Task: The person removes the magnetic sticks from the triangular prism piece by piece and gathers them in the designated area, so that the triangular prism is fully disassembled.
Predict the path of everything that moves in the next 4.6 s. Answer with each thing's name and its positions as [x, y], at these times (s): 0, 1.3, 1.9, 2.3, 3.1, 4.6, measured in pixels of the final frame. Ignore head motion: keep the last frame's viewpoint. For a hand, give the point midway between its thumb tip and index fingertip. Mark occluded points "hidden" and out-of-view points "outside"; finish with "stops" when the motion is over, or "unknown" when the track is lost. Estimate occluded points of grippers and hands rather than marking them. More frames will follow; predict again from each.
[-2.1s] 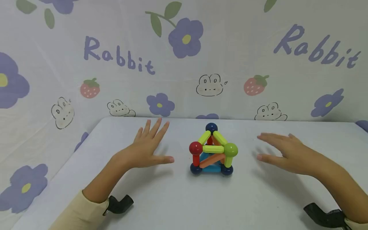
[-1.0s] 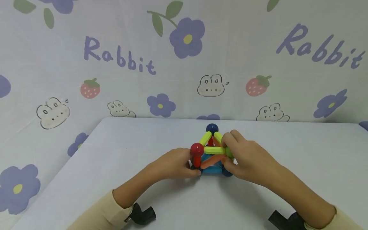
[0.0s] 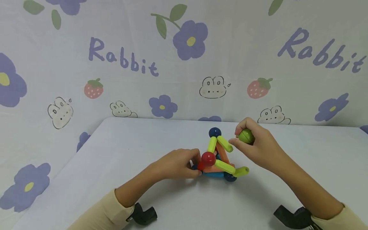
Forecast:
green magnetic ball: [247, 136] [230, 122] stops
short lime magnetic stick: [225, 167] [225, 166] [225, 167] [224, 166] [219, 161] [216, 158]
right hand: [232, 136] [227, 123] [226, 123] [230, 124] [241, 169] [241, 169]

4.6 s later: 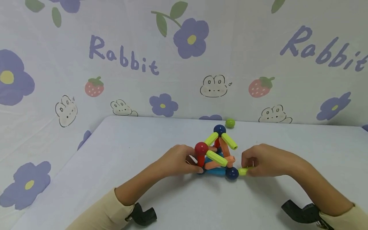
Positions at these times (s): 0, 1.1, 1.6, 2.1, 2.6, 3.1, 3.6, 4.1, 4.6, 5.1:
short lime magnetic stick: [245, 171] [244, 169] [251, 160] [253, 143] [251, 136] stops
short lime magnetic stick: [229, 141] [230, 141] [230, 141] [230, 141] [230, 141] [230, 141] [230, 141] [229, 141] [230, 139] [234, 135]
right hand: [241, 168] [241, 165] [249, 157] [251, 142] [248, 135] [249, 133] [249, 134] [240, 128] [228, 139] [232, 135]

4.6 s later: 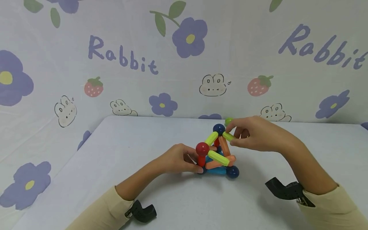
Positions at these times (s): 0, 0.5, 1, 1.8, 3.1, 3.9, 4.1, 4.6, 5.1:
short lime magnetic stick: [229, 137] [233, 133] [238, 133] [254, 144] [252, 139] [251, 138] [251, 138] hidden hidden
short lime magnetic stick: [219, 158] [219, 158] [219, 158] [219, 158] [219, 158] [219, 158] [219, 158] [219, 157] [226, 157]
right hand: [227, 138] [231, 134] [236, 132] [252, 141] [251, 136] [248, 135] [249, 134] [228, 139] [222, 156]

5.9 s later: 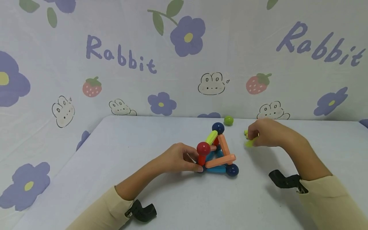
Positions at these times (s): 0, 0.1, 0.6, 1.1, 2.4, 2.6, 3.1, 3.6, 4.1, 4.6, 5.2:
long orange magnetic stick: [221, 161] [221, 161] [220, 160] [221, 159] [215, 171] [215, 171] [226, 155] [268, 136] [281, 134] stops
right hand: [248, 141] [250, 142] [252, 140] [252, 138] [214, 169] [215, 169] [231, 155] [265, 136] [279, 133] [273, 133] [263, 121]

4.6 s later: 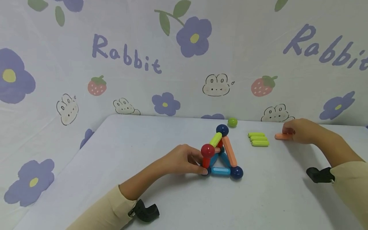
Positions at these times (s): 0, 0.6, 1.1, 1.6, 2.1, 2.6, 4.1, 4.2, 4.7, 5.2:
dark blue magnetic ball: [222, 130] [222, 130] [224, 132] [223, 131] [225, 123] [225, 128] hidden hidden [225, 130] [226, 128]
short lime magnetic stick: [216, 139] [216, 139] [215, 139] [215, 139] [217, 128] [216, 133] [208, 135] stops
right hand: [278, 136] [267, 124] [220, 134] [219, 136] [219, 129] [219, 132] [215, 133] [214, 133] [217, 133] [217, 133]

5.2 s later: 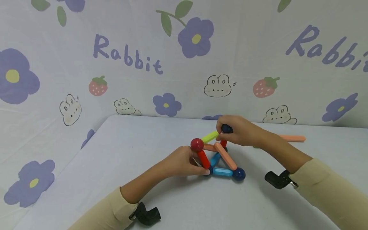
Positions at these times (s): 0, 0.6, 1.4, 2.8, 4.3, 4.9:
dark blue magnetic ball: [227, 129] [235, 114] [248, 117] hidden hidden [245, 123]
short lime magnetic stick: [210, 137] [210, 136] [210, 136] [209, 136] [236, 133] [260, 157]
right hand: [219, 134] [228, 116] [242, 119] [212, 130] [227, 136] [249, 157]

